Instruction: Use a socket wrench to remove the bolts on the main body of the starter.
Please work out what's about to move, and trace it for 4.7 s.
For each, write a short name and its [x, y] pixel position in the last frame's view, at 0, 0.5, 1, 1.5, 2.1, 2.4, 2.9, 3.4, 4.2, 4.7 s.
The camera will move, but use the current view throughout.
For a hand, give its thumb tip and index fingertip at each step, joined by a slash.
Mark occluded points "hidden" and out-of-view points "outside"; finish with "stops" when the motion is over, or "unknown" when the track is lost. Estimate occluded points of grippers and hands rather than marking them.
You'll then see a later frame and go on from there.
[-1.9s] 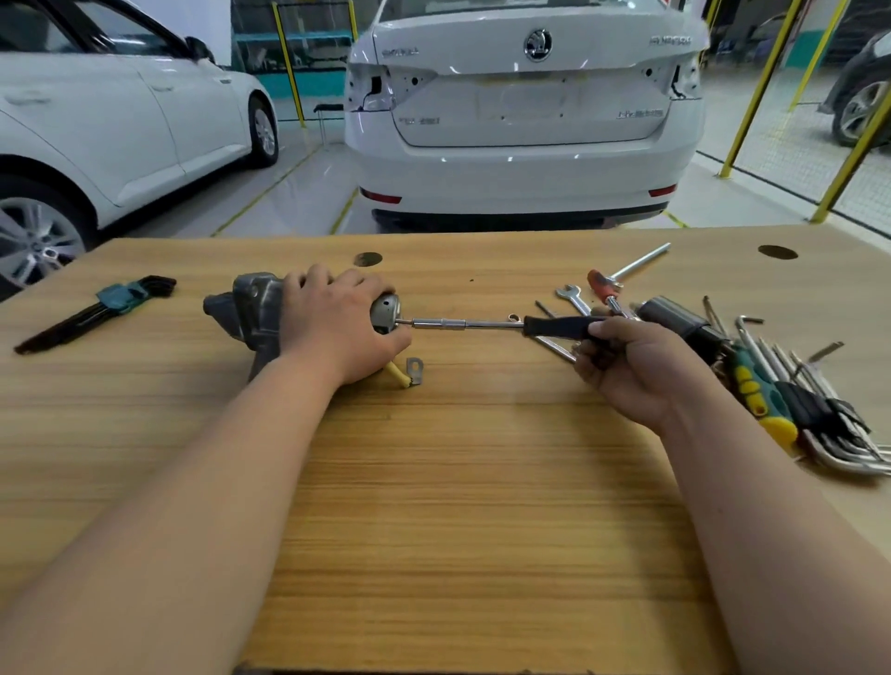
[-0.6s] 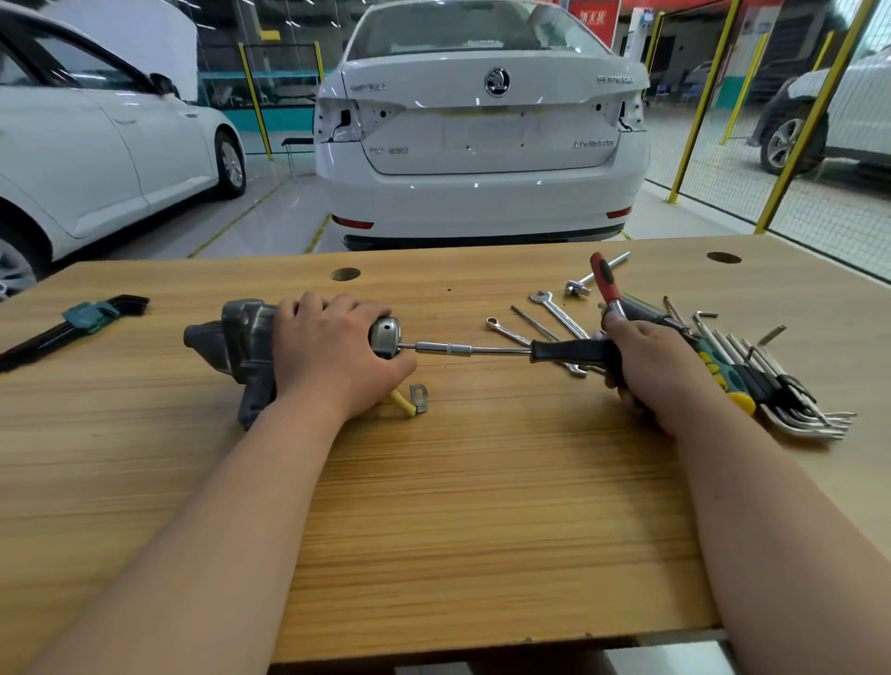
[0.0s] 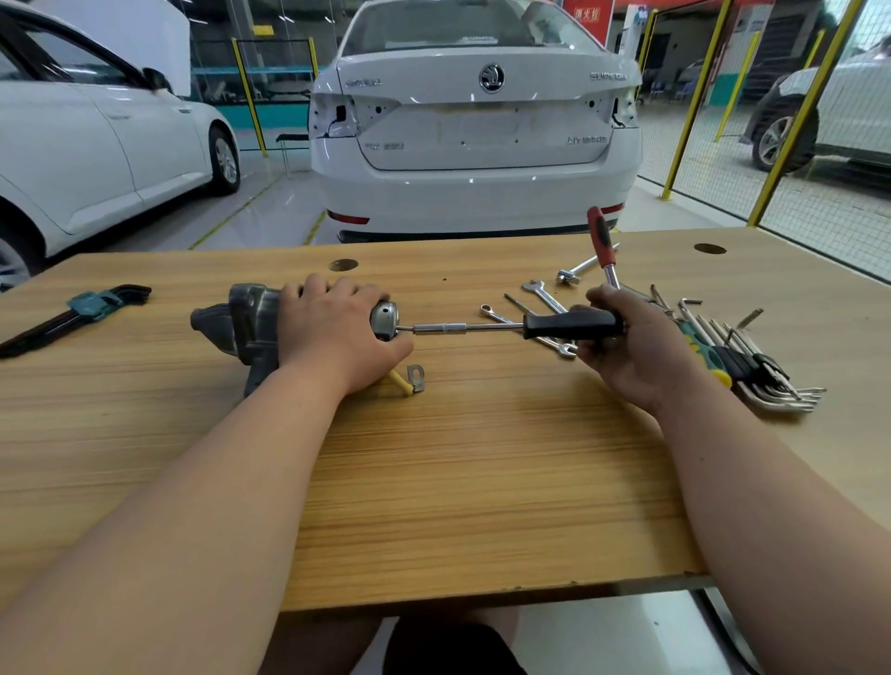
red-handled ratchet wrench: [604, 250] [599, 274] [594, 276] [604, 259] [604, 265] [600, 273] [601, 265] [605, 259] [595, 278] [595, 268]
right hand: [592, 294]/[581, 298] [583, 302]/[575, 323] [590, 290]/[574, 317] [580, 345]/[571, 307] [579, 318]/[573, 310] [581, 315]/[573, 311] [580, 315]/[574, 303] [597, 287]/[577, 304] [580, 302]/[572, 321] [584, 298]/[574, 315]

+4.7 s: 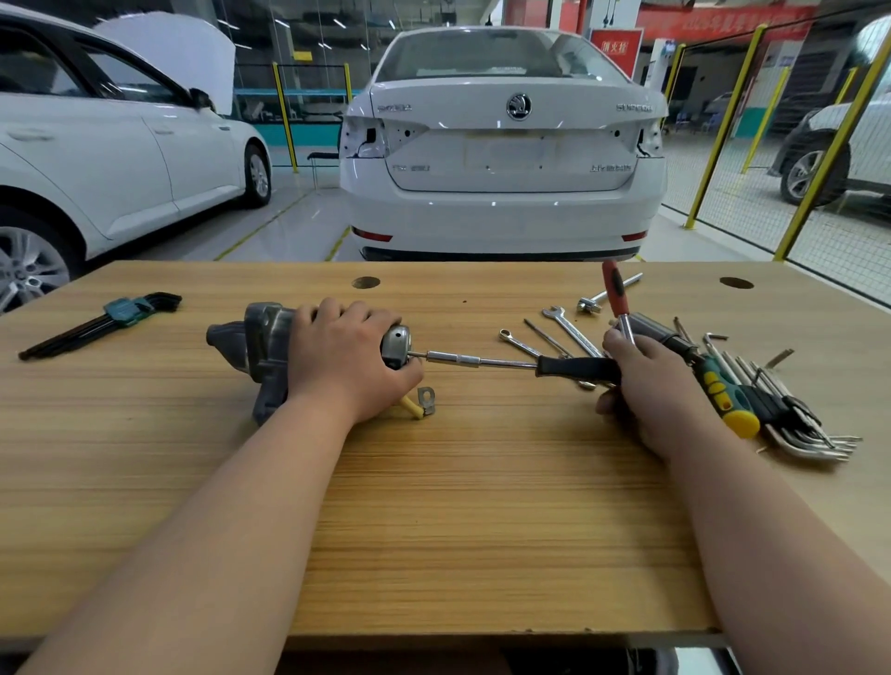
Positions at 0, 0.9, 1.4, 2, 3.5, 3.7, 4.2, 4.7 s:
red-handled ratchet wrench: [618, 299] [612, 322] [612, 298] [623, 294] [624, 290] [621, 288] [644, 281] [640, 294]
right hand: [606, 329]/[595, 345] [612, 326]/[595, 356] [603, 361]/[600, 336] [599, 342]/[595, 348] [598, 350]/[593, 338] [607, 328]/[596, 342] [614, 342]/[608, 336] [604, 354]/[593, 352]

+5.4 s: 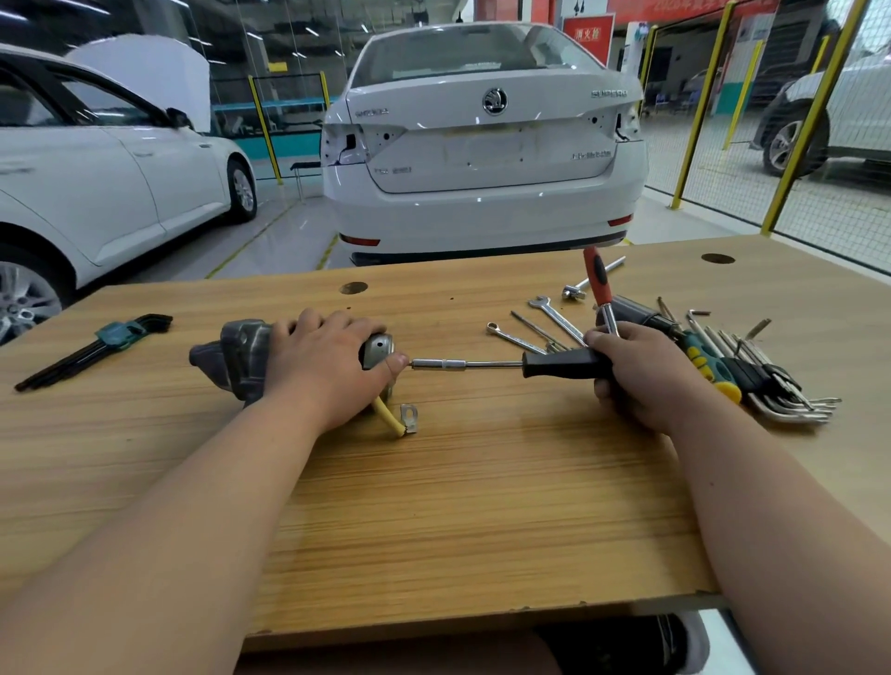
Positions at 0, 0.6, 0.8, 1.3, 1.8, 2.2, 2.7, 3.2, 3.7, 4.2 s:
red-handled ratchet wrench: [600, 287] [593, 296] [605, 277] [604, 279] [603, 285] [646, 268] [655, 287] [674, 306] [680, 306] [666, 292]
left hand: [407, 349]/[384, 320] [409, 354]/[385, 317] [414, 369]/[384, 315] [406, 376]/[388, 318] [416, 376]/[387, 313] [410, 366]/[388, 309] stops
right hand: [585, 335]/[577, 341] [584, 331]/[574, 339] [588, 332]/[579, 330] [589, 323]/[578, 334] [589, 345]/[581, 329] [597, 351]/[580, 317] [583, 344]/[573, 333] [588, 322]/[581, 345] [587, 349]/[579, 317] [587, 327]/[577, 357]

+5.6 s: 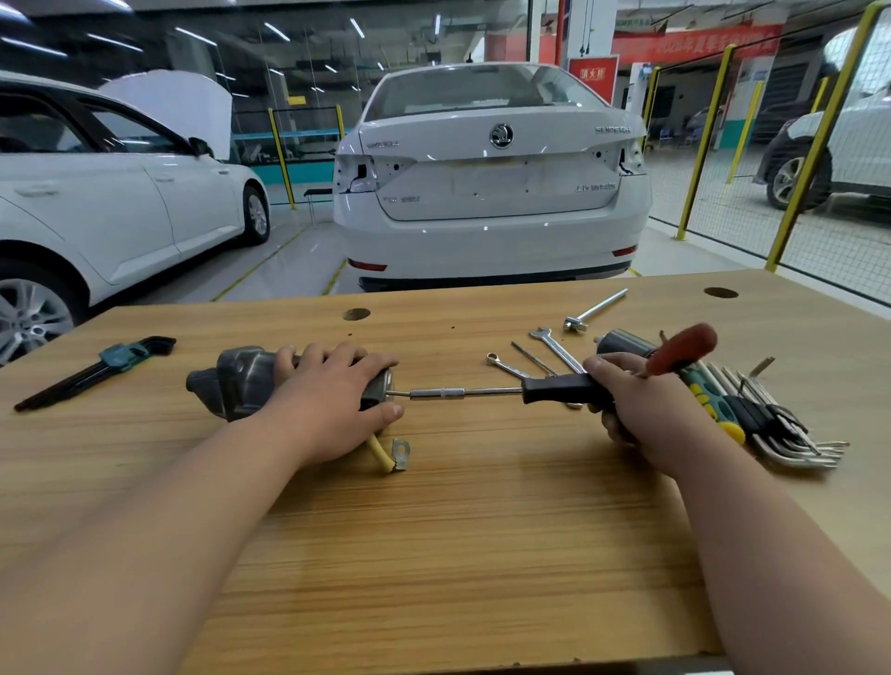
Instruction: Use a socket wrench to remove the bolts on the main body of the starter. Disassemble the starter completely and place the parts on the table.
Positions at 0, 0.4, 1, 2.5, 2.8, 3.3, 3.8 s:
black starter motor body with yellow cable: [368, 387] [355, 383] [355, 391] [340, 399] stops
black-handled socket driver: [535, 390] [535, 392] [536, 392] [591, 381] [682, 406] [601, 471] [565, 467]
red-handled ratchet wrench: [671, 356] [670, 363] [669, 362] [767, 380] [848, 411] [668, 332] [558, 318]
long thin bolt: [398, 394] [398, 392] [397, 394] [423, 396] [607, 436] [500, 444] [505, 421]
left hand: [404, 392]/[400, 343] [404, 388]/[401, 341] [404, 388]/[399, 341] [426, 385]/[435, 384] [592, 426]/[595, 417] [494, 412]/[482, 375] [496, 387]/[494, 373]
right hand: [587, 358]/[576, 368] [583, 360]/[579, 378] [579, 375]/[573, 372] [646, 351]/[644, 339] [703, 346]/[704, 340] [577, 380]/[579, 388] [520, 372]/[517, 369]

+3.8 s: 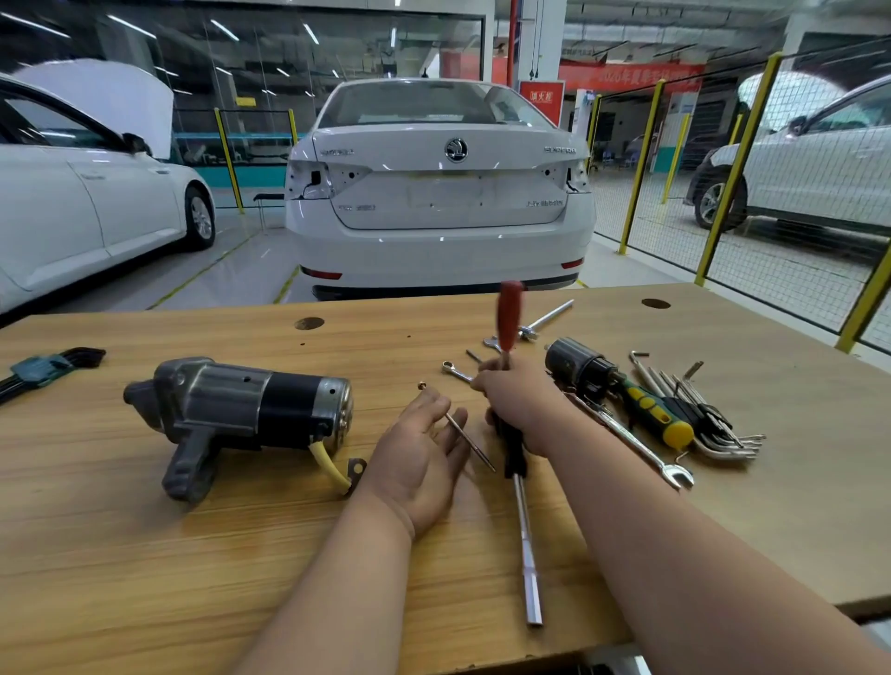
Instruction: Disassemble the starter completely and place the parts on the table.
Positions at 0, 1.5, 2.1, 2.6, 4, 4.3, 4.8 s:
grey starter gear housing: [195, 409] [195, 409] [195, 409] [195, 409] [195, 409] [155, 392] [173, 390]
black-handled socket driver: [517, 470] [432, 447] [487, 406] [440, 369] [513, 406] [518, 417] [509, 425]
red-handled ratchet wrench: [508, 327] [365, 393] [375, 520] [522, 438] [667, 485] [670, 490] [609, 471]
long thin bolt: [458, 427] [492, 373] stops
left hand: [449, 394]/[448, 381] [427, 397]/[455, 395] [502, 420]/[508, 404] [445, 374]/[434, 356] [385, 383]/[377, 333] [306, 463]/[316, 358] [314, 446]/[325, 365]
right hand: [473, 379]/[471, 377] [527, 341]/[527, 345] [495, 347]/[469, 357] [514, 361]/[485, 361] [533, 427]/[537, 408] [552, 431]/[555, 407] [343, 427]/[360, 366]

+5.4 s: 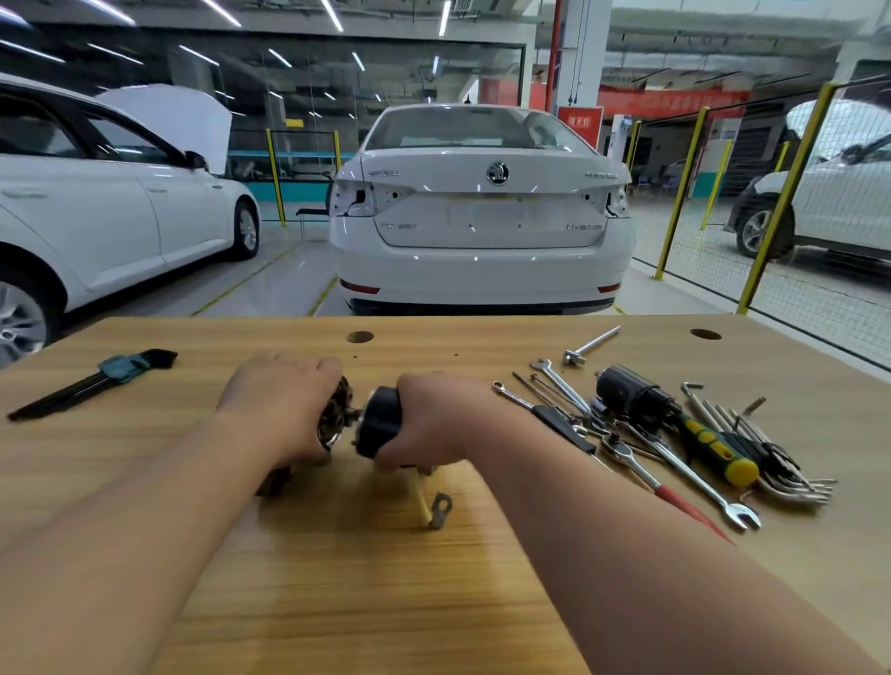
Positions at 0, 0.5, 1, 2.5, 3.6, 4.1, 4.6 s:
grey starter gear housing: [309, 418] [295, 416] [354, 430] [414, 425] [423, 430] [404, 441] [370, 430]
black starter motor body with yellow cable: [390, 425] [483, 425] [510, 399] stops
set of small planetary gears: hidden [306, 391] [355, 407] [418, 389] hidden hidden hidden
left hand: [335, 445]/[336, 378] [343, 431]/[290, 359] [398, 449]/[334, 377] [438, 435]/[401, 366] [452, 451]/[403, 380] [440, 463]/[379, 384] [412, 453]/[343, 382]
right hand: [373, 458]/[396, 416] [448, 456]/[485, 393] [389, 432]/[414, 361] [401, 400]/[425, 419] [486, 335]/[484, 352] [571, 398]/[552, 404] [519, 393]/[506, 389]

